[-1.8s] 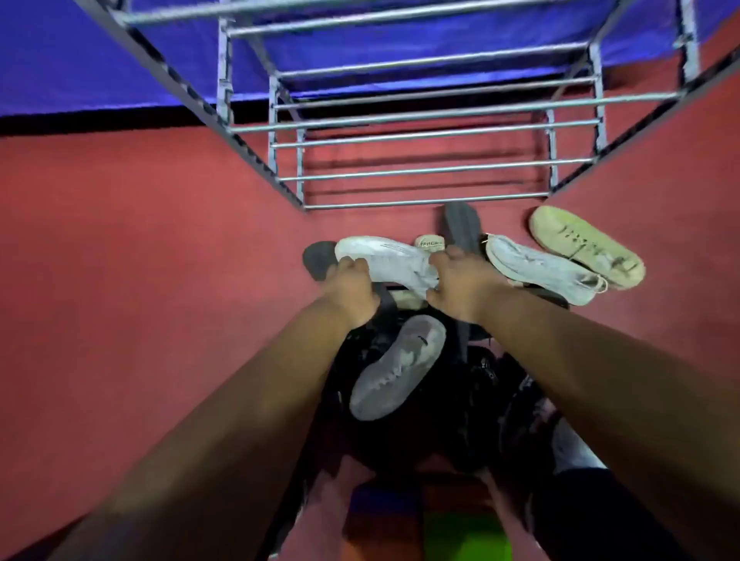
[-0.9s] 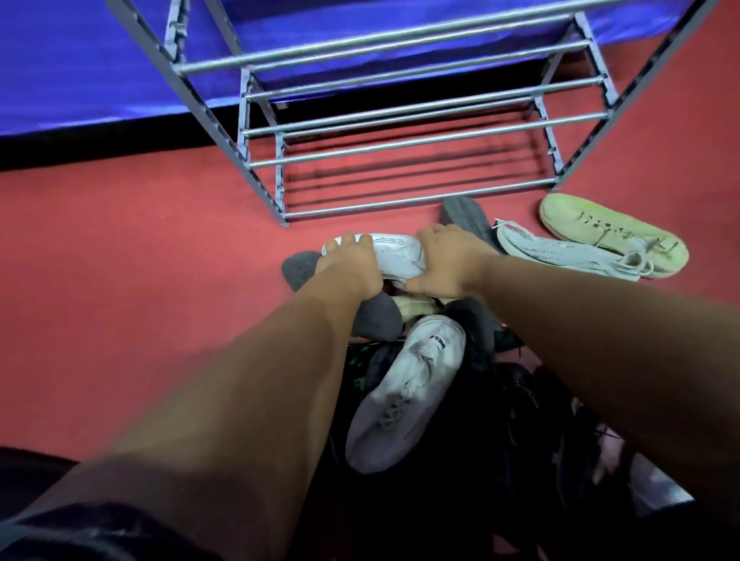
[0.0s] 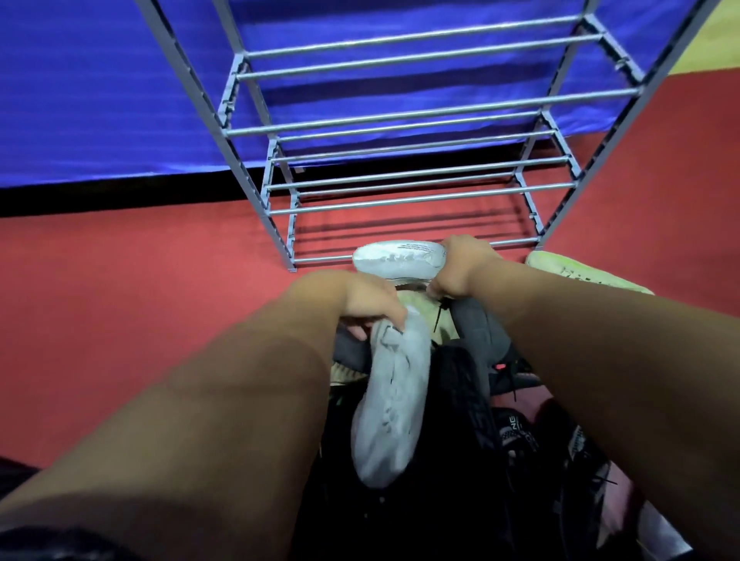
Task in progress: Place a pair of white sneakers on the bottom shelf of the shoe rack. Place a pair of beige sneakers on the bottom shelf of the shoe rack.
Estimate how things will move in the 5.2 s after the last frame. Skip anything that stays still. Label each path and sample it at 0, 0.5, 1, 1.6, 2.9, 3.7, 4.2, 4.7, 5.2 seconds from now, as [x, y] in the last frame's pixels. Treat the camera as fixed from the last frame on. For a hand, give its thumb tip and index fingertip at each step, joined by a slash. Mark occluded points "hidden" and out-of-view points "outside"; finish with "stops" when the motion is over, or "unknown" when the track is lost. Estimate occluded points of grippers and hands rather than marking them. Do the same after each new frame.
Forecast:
white sneaker: [402, 260] [405, 234] [402, 252] [415, 210] [361, 208] [361, 216] stops
white sneaker: [391, 396] [344, 285] [353, 289] [357, 280] [321, 208] [319, 218] stops
left hand: [402, 330]/[392, 324] [306, 301]/[308, 303] [355, 315]/[315, 294] [347, 303]/[330, 290] [334, 241]/[318, 241] [321, 257]/[301, 243] [394, 290]/[390, 291] [487, 299]/[479, 290] [490, 343]/[486, 321]
right hand: [432, 297]/[443, 272] [414, 262]/[446, 240] [400, 281]/[437, 259] [411, 243]/[442, 225] [355, 247]/[364, 243] [381, 247]/[386, 234] [454, 283]/[455, 279] [535, 341]/[542, 321] [568, 323]/[566, 278]

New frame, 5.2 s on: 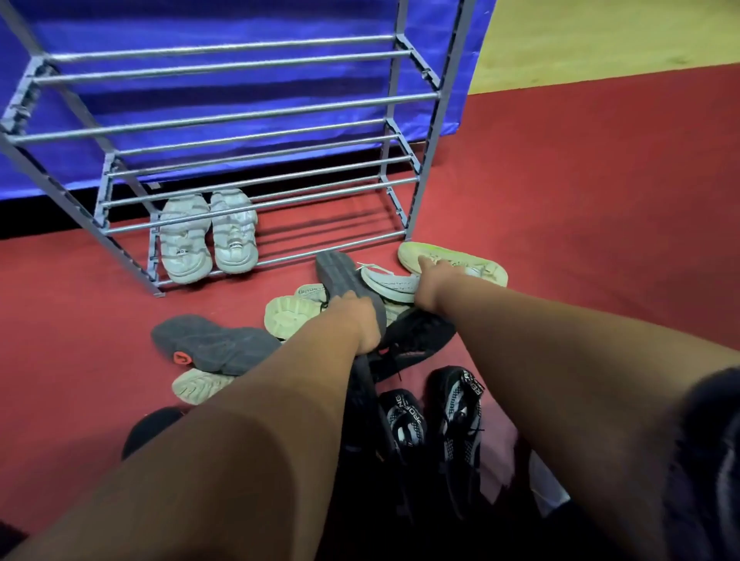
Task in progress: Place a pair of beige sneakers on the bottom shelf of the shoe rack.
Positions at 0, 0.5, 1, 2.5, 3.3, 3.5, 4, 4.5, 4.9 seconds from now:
beige sneaker with grey and pink panels: [294, 316] [294, 316] [294, 316] [294, 316] [294, 316] [304, 321] [274, 250] [282, 280] [297, 308]
light yellow sneaker: [206, 385] [249, 374] [292, 362] [283, 267] [232, 267] [229, 266] [234, 277] [232, 274] [224, 302]
white knit lace-up sneaker: [399, 285] [376, 271] [292, 284] [333, 220] [338, 209] stops
left hand: [364, 329]/[361, 310] [303, 298]/[299, 305] [295, 350]/[288, 341] [287, 327]/[295, 314] [261, 301]/[218, 304] [262, 301]/[213, 300] [250, 303]/[221, 307] [248, 309]/[220, 310] [241, 325]/[205, 337]
right hand: [429, 298]/[425, 261] [387, 258]/[395, 267] [299, 281]/[309, 289] [332, 249]/[334, 229] [294, 292]/[282, 270] [292, 320]/[292, 305] [257, 238]/[256, 227] [297, 314]/[265, 286] [340, 330]/[294, 331]

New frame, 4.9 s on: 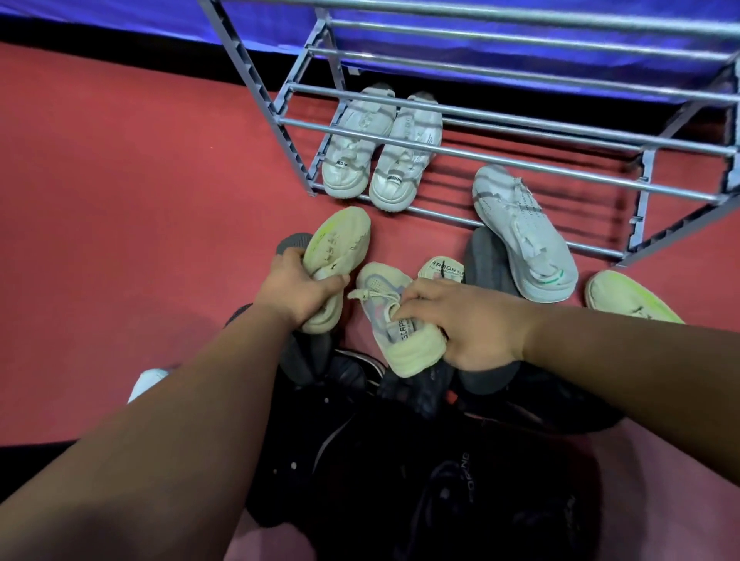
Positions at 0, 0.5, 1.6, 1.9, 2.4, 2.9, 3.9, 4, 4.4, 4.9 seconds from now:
beige sneaker with grey and pink panels: [398, 320] [406, 331] [406, 331] [406, 331] [406, 331] [393, 331] [518, 276] stops
beige sneaker with grey and pink panels: [442, 273] [442, 273] [477, 308] [455, 283] [351, 225] [344, 256] [444, 237] [447, 236] [454, 219] [459, 193]
light yellow sneaker: [334, 260] [351, 255] [354, 272] stops
white knit lace-up sneaker: [524, 232] [524, 232] [524, 232] [524, 232] [524, 232] [524, 232] [559, 215] [559, 217] [563, 223] [641, 396]
black sneaker with orange marks and grey sole: [489, 307] [489, 329] [542, 328] [522, 308] [487, 309] [491, 290] [491, 290] [491, 290] [500, 296] [628, 445]
left hand: [350, 278]/[319, 266] [336, 247]/[335, 234] [433, 303]/[449, 263] [418, 283]/[425, 238] [309, 227]/[284, 214] [338, 280]/[321, 262] [460, 279]/[432, 255] [462, 277]/[434, 253] [473, 256]/[438, 237] [480, 224]/[435, 211]
right hand: [445, 348]/[395, 317] [450, 260]/[444, 257] [494, 263]/[497, 272] [497, 236]/[495, 241] [458, 254]/[474, 267] [400, 315]/[415, 320] [492, 249]/[532, 216] [497, 243]/[531, 215] [520, 228]/[532, 227] [572, 321]/[585, 328]

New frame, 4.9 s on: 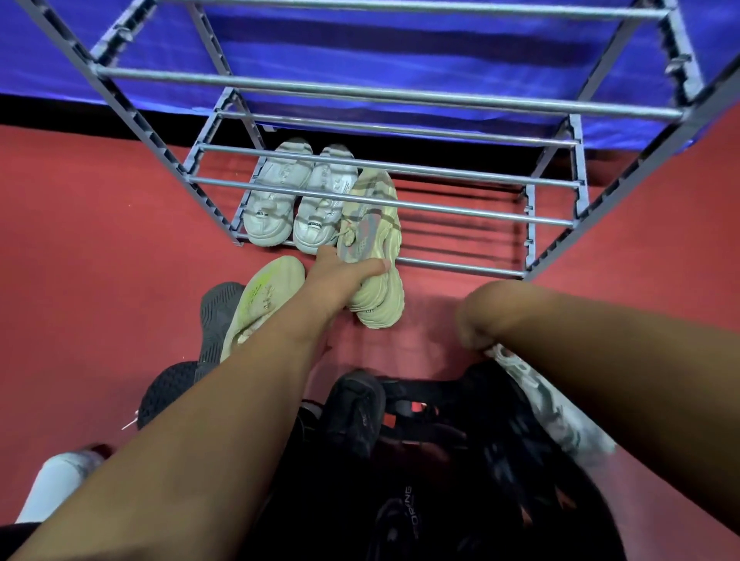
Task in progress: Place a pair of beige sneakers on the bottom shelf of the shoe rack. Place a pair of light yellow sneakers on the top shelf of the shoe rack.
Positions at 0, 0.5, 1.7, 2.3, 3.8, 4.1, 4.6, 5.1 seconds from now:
beige sneaker with grey and pink panels: [385, 298] [408, 266] [438, 249] [446, 204] [429, 218] stops
beige sneaker with grey and pink panels: [369, 234] [376, 226] [379, 244] [383, 205] stops
light yellow sneaker: [262, 304] [262, 304] [262, 304] [262, 304] [262, 304] [262, 304] [264, 283] [271, 288]
light yellow sneaker: [531, 301] [531, 301] [531, 301] [531, 301] [531, 301] [531, 301] [531, 301] [522, 338]
white knit lace-up sneaker: [548, 400] [540, 406] [540, 406] [540, 406] [507, 343] [482, 332] [405, 301] [405, 301]
black sneaker with orange marks and grey sole: [526, 451] [501, 429] stops
left hand: [391, 260]/[354, 250] [391, 256]/[393, 263] [401, 310]/[390, 287] [397, 255]/[368, 229] [363, 315]/[358, 299] [352, 325]/[350, 305] [304, 322]/[292, 281] [284, 333]/[247, 299]
right hand: [485, 339]/[496, 344] [392, 312]/[420, 271] [421, 294]/[452, 262] [413, 239]/[441, 243] [497, 324]/[504, 321] [479, 314]/[479, 308] [476, 302]/[473, 295] [525, 375]/[553, 336]

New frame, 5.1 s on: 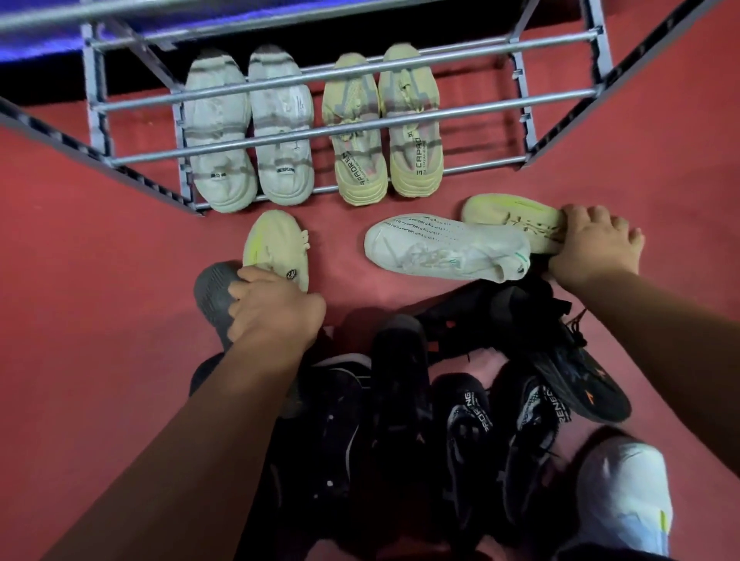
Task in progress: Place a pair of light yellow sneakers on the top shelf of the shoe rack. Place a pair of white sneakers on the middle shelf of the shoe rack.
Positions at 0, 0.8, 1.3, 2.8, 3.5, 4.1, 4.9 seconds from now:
light yellow sneaker: [275, 264] [234, 242] [159, 132] [114, 27] [137, 57] stops
light yellow sneaker: [532, 224] [576, 189] [267, 79] outside [216, 29] [226, 44] [226, 44]
white knit lace-up sneaker: [207, 372] [207, 372] [207, 372] [207, 372] [207, 372] [207, 372] [243, 401]
left hand: [305, 303]/[249, 280] [275, 334]/[211, 285] [238, 256]/[168, 199] [157, 122]/[105, 100] [151, 199]/[124, 144] [242, 313]/[219, 287] [214, 398]/[212, 367]
right hand: [548, 264]/[568, 218] [558, 277]/[603, 264] [343, 238]/[399, 172] [201, 131]/[251, 52] [215, 168]/[250, 65] [314, 297]/[320, 288] [217, 295]/[225, 281]

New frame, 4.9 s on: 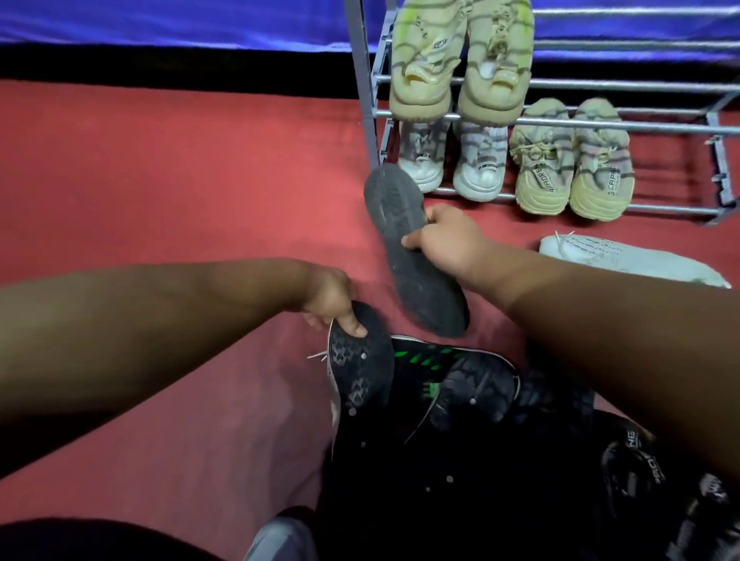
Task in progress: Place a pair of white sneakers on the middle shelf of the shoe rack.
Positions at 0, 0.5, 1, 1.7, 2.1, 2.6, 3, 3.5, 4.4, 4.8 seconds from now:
white knit lace-up sneaker: [634, 263] [634, 263] [634, 263] [634, 263] [634, 263] [634, 263] [618, 271] [607, 258] outside outside
white knit lace-up sneaker: [358, 372] [321, 280] [342, 255] [344, 245] [364, 233] [467, 259] [473, 278] [493, 269] [699, 69] [610, 17]
black sneaker with red tabs and grey sole: [416, 251] [401, 264] [403, 264] [407, 254] stops
left hand: [361, 342]/[355, 320] [297, 206]/[295, 209] [348, 308]/[319, 308] [345, 290]/[305, 255] [381, 266]/[337, 250] [492, 294]/[440, 272] [507, 328]/[448, 279] [545, 303]/[495, 280] [722, 133]/[669, 136] [642, 90]/[558, 47]
right hand: [404, 244]/[410, 237] [434, 268]/[431, 271] [399, 277]/[420, 255] [527, 289]/[546, 257] [498, 295]/[513, 271] [609, 268]/[638, 238] [677, 287]/[684, 258] [649, 278]/[680, 248] outside outside

